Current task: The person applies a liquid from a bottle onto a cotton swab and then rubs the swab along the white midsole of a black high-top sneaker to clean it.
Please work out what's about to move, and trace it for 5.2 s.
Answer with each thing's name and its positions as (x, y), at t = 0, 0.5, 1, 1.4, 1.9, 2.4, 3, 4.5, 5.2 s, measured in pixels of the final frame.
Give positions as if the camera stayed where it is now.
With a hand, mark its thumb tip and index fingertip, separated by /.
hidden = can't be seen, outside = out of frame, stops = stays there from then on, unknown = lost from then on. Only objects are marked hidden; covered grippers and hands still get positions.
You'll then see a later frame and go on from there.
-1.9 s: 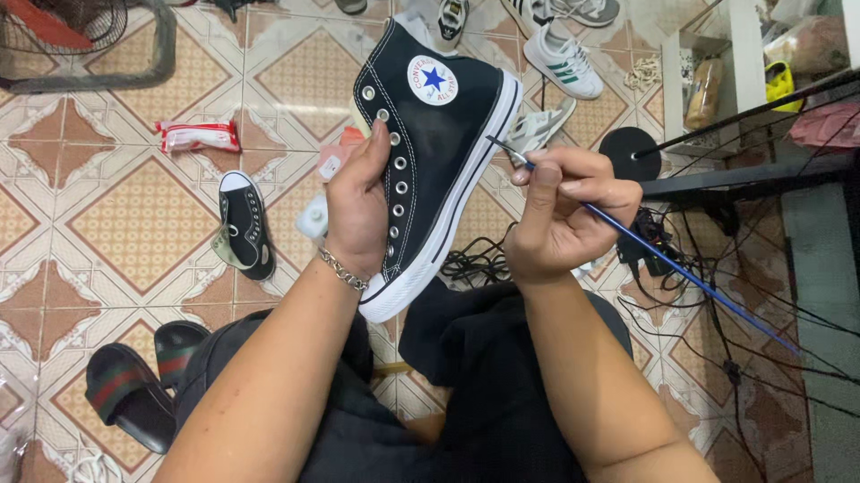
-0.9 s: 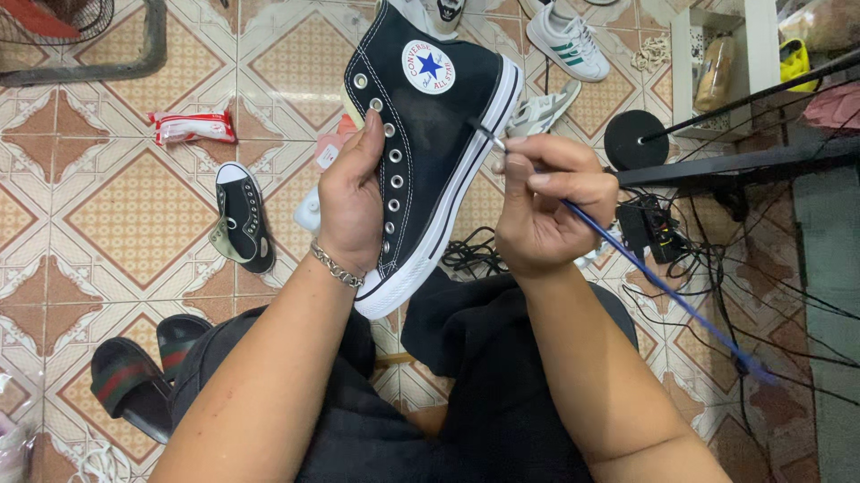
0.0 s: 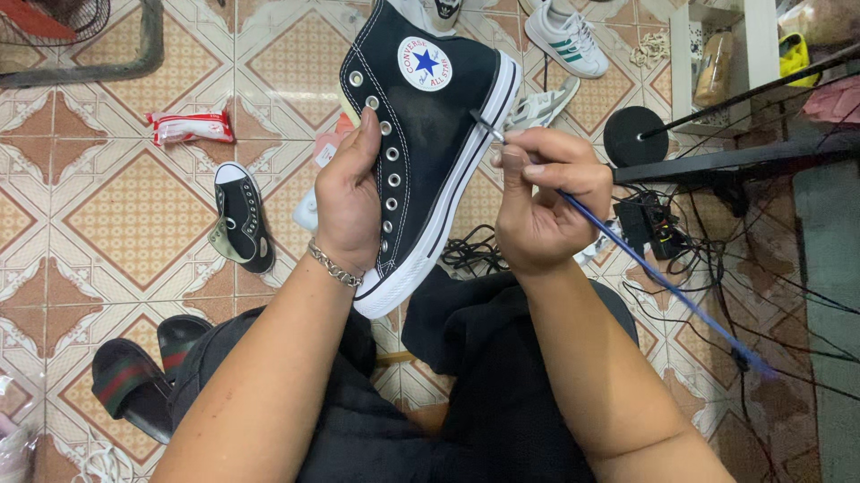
black Converse high-top sneaker: (426, 146) (427, 147) (427, 148) (426, 146) (429, 149) (428, 146) (420, 150) (384, 162) (446, 172)
long blue-handled paintbrush: (619, 241) (626, 242) (615, 243) (636, 245) (635, 247) (642, 243) (697, 233) outside (858, 204)
left hand: (363, 104)/(408, 118) (364, 104)/(409, 120) (366, 103)/(411, 122) (369, 107)/(412, 127) (370, 115)/(407, 134) (371, 113)/(406, 142) (360, 105)/(402, 115) (322, 136)/(348, 148) (397, 127)/(434, 132)
right hand: (509, 140)/(532, 173) (515, 142)/(538, 174) (502, 143)/(526, 176) (505, 153)/(530, 185) (511, 152)/(533, 183) (515, 149)/(537, 182) (578, 153)/(605, 190) outside (742, 116)/(762, 131)

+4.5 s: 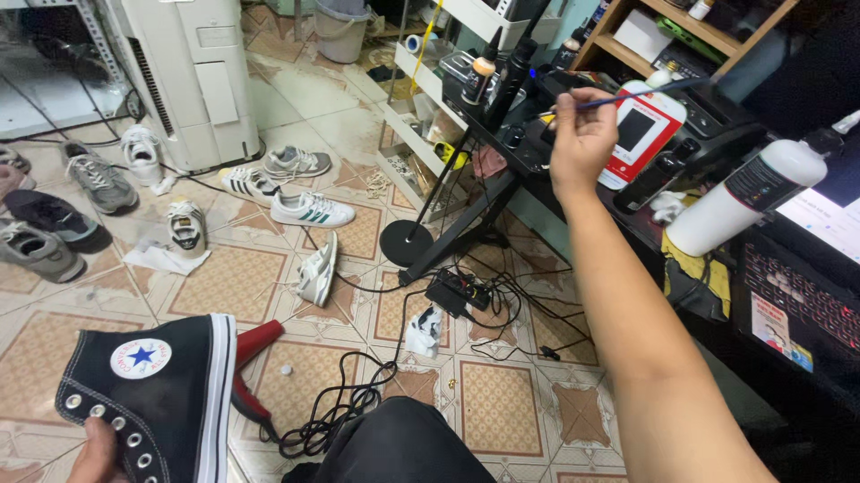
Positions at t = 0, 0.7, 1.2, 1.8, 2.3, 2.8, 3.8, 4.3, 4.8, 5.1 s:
black Converse high-top sneaker: (164, 409) (178, 398) (153, 386) (152, 387) (161, 382) (170, 377) (179, 373) (159, 384) stops
long blue-handled paintbrush: (615, 99) (386, 270) (301, 362) (295, 383) (283, 385) (298, 379) (299, 374) (304, 374) (299, 385) (299, 385)
left hand: (59, 438)/(110, 424) (95, 396)/(145, 373) (52, 396)/(110, 378) (56, 397)/(115, 385) (61, 395)/(115, 385) (76, 393)/(127, 391) (88, 392)/(137, 392) (64, 397)/(120, 398) stops
right hand: (565, 95)/(574, 94) (300, 259)/(322, 258) (204, 352)/(244, 359) (177, 376)/(220, 381) (168, 373)/(208, 381) (173, 374)/(218, 381) (182, 365)/(222, 376) (184, 369)/(225, 378) (178, 382)/(221, 392) (173, 386)/(218, 395)

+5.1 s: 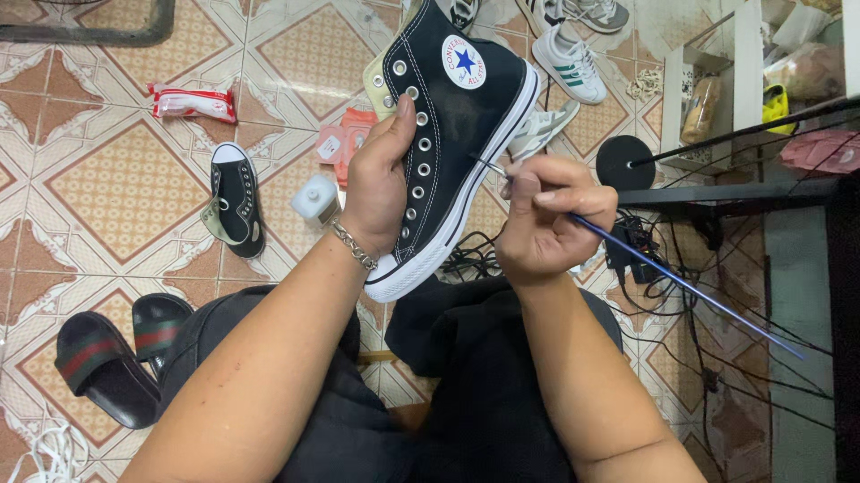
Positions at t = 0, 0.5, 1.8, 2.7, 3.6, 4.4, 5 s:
black Converse high-top sneaker: (453, 142) (455, 142) (455, 142) (453, 145) (454, 145) (433, 170) hidden
long blue-handled paintbrush: (636, 255) (635, 255) (627, 253) (615, 261) (651, 253) (701, 256) outside
left hand: (396, 102)/(424, 133) (401, 99)/(433, 131) (394, 104)/(418, 138) (401, 101)/(429, 137) (396, 107)/(422, 142) (405, 136)/(414, 115) unknown
right hand: (528, 164)/(545, 201) (522, 169)/(543, 202) (510, 175)/(533, 203) (519, 168)/(539, 197) (542, 164)/(557, 201) (626, 188)/(655, 213) outside

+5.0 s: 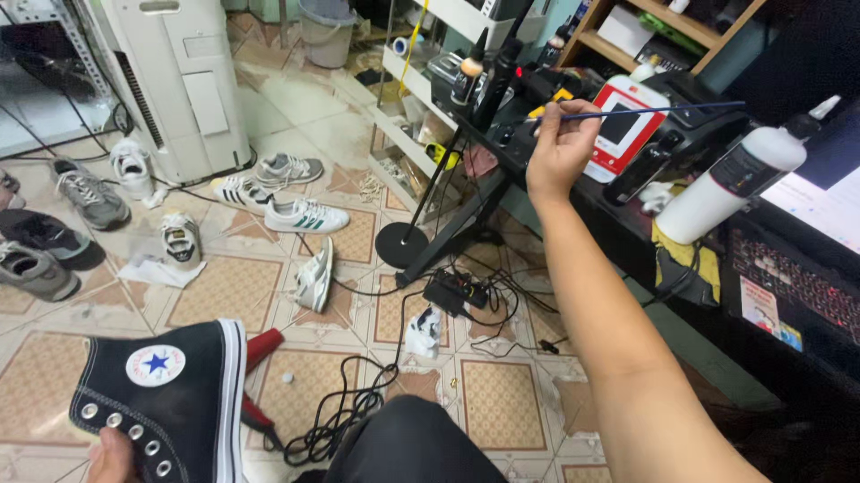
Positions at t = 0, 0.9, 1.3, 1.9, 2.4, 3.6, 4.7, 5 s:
black Converse high-top sneaker: hidden hidden (218, 416) (146, 415) (122, 434) (139, 423) stops
long blue-handled paintbrush: (629, 111) (639, 116) (489, 157) (293, 361) (291, 380) (285, 390) stops
right hand: (553, 104)/(564, 105) (565, 97)/(576, 103) (498, 153)/(492, 153) (206, 356)/(248, 356) (181, 384)/(227, 385) (166, 396)/(215, 399) (165, 398)/(212, 401) (164, 393)/(206, 400)

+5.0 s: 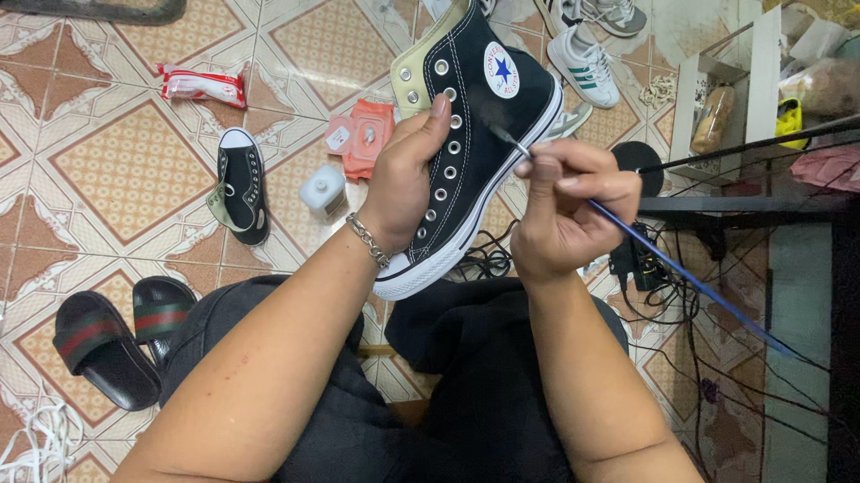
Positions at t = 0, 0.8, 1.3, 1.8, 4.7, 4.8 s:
black Converse high-top sneaker: (476, 146) (475, 146) (476, 146) (474, 145) (473, 190) (482, 187)
long blue-handled paintbrush: (641, 240) (647, 243) (674, 241) (672, 236) hidden outside
left hand: (440, 91)/(455, 145) (438, 91)/(460, 145) (434, 91)/(456, 140) (432, 92)/(452, 140) (447, 141)/(474, 149) (456, 132)/(489, 146)

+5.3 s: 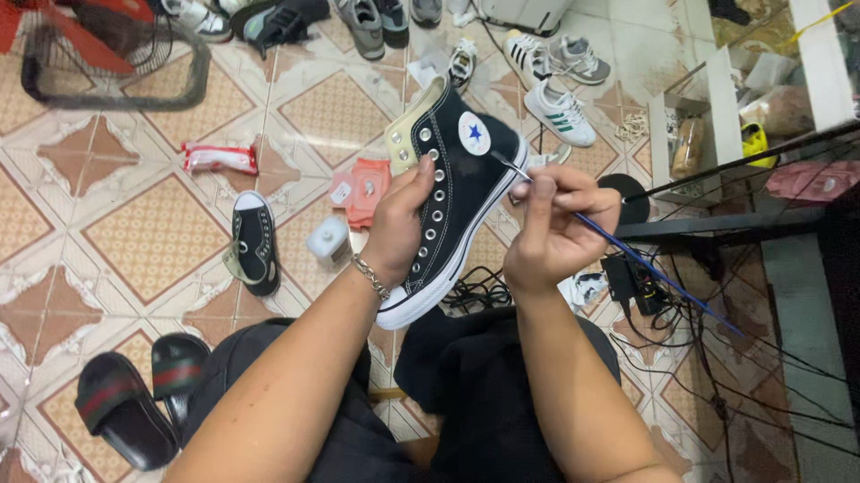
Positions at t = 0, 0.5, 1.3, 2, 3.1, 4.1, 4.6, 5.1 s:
long blue-handled paintbrush: (615, 241) (608, 256) (618, 243) (625, 250) (617, 254) (625, 265) (632, 263) (632, 259)
left hand: (428, 153)/(450, 185) (424, 148)/(442, 191) (423, 148)/(449, 183) (416, 154)/(442, 189) (413, 151)/(436, 185) (404, 147)/(440, 157) (406, 147)/(443, 161) (406, 151)/(441, 171)
right hand: (543, 172)/(561, 203) (522, 186)/(541, 214) (527, 178)/(546, 207) (539, 180)/(554, 208) (529, 182)/(547, 213) (524, 192)/(539, 222) stops

